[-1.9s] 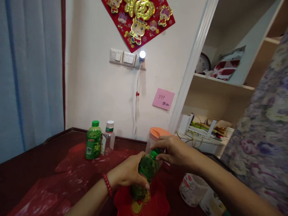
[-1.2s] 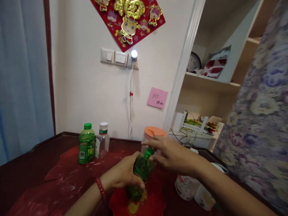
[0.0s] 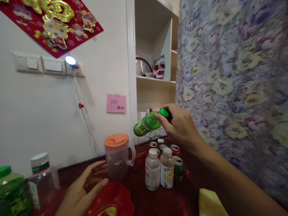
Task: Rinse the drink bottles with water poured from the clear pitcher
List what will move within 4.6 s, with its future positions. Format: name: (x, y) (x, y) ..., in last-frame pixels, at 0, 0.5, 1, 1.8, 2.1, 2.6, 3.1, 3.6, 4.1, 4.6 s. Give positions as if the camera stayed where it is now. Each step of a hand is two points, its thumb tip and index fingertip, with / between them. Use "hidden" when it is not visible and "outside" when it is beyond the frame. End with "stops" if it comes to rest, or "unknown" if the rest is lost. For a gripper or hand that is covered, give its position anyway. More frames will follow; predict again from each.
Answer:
green plastic tea bottle: (149, 122) (141, 141) (141, 157) (142, 152) stops
green plastic tea bottle: (10, 194) (10, 194) (10, 194) (3, 210) outside (93, 174) (96, 175) (97, 177) (101, 180) (103, 190)
green bottle cap: (4, 171) (4, 171) (4, 171) (1, 180) outside (117, 168) (116, 170) (118, 167) (120, 168) (133, 182)
left hand: (106, 178)/(105, 164) (102, 173)/(101, 166) (39, 161)/(36, 159) (11, 197)/(6, 193) (15, 182)/outside (82, 183)/(94, 161) (85, 184)/(96, 163) (88, 189)/(100, 165) (96, 194)/(105, 169) (108, 199)/(111, 169)
right hand: (157, 116)/(159, 113) (140, 129)/(144, 126) (138, 141)/(141, 139) (116, 171)/(108, 175) (116, 170)/(111, 172) (111, 172)/(111, 167) (116, 173)/(110, 165) (123, 171)/(112, 167) (120, 172)/(112, 170) (134, 184)/(131, 180)

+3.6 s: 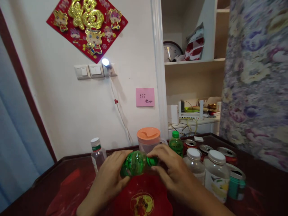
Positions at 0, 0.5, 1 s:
green plastic tea bottle: (134, 164) (137, 167) (139, 176)
green bottle cap: (153, 161) (155, 162) (168, 178)
left hand: (127, 172)/(135, 154) (133, 179)/(139, 158) (145, 189)/(145, 159)
right hand: (158, 165)/(147, 160) (155, 167)/(147, 164) (169, 181)/(166, 175)

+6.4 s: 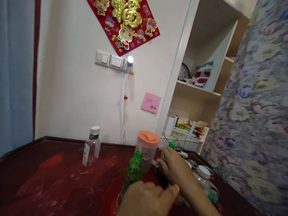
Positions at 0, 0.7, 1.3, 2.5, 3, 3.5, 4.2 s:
clear pitcher with orange lid: (146, 151) (146, 150) (148, 151) (181, 169) (168, 167) (164, 166) (166, 163)
left hand: (169, 207)/(176, 192) (133, 145)/(127, 134) (129, 141)/(125, 134) (109, 133)/(109, 125) (106, 134)/(106, 126) (105, 136)/(105, 128) (110, 137)/(110, 129)
right hand: (161, 159)/(158, 152) (155, 147)/(157, 145) (163, 140)/(160, 145) (186, 131)/(184, 128) (169, 127)/(171, 124) (163, 127)/(164, 124) (161, 126)/(162, 124)

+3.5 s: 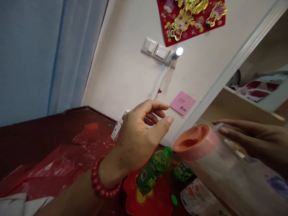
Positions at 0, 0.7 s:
right hand: (222, 130)/(213, 128) (215, 128)/(209, 127)

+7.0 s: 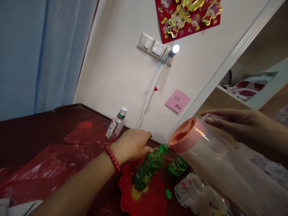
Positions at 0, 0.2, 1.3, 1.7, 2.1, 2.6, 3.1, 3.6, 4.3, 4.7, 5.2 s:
green bottle cap: (168, 194) (168, 194) (168, 194) (168, 194) (168, 194) (168, 194) (168, 194) (168, 194) (168, 194) (168, 194) (173, 181)
clear pitcher with orange lid: (216, 163) (216, 163) (215, 164) (215, 164) (216, 166) (213, 167) (185, 129) (165, 139) stops
left hand: (152, 149)/(147, 144) (152, 150)/(147, 144) (152, 149)/(147, 143) (152, 150)/(147, 144) (152, 150)/(148, 144) (153, 147)/(153, 139) (152, 115)/(147, 109) (149, 105)/(144, 97) (132, 105)/(122, 97) (125, 119)/(115, 110) (154, 123)/(144, 115)

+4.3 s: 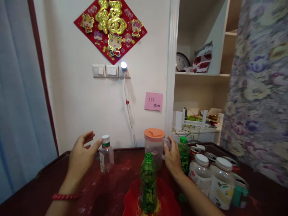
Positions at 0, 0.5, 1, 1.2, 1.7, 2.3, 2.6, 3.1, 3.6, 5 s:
green plastic tea bottle: (148, 184) (148, 184) (148, 184) (148, 184) (148, 179) (154, 175) (153, 174) (153, 171) (152, 171) (144, 167)
green bottle cap: (182, 197) (182, 197) (178, 184) (177, 178) (172, 163) (174, 166) (173, 166) (170, 161) (170, 159) (153, 147)
left hand: (102, 137)/(93, 132) (108, 149)/(97, 144) (129, 142)/(121, 137) (136, 147)/(130, 142) (162, 187)/(157, 159) (161, 188)/(162, 161) (158, 183)/(160, 160) (157, 182)/(162, 157) (159, 179)/(163, 157) (157, 170)/(149, 150)
right hand: (164, 141)/(167, 137) (177, 146)/(175, 139) unknown

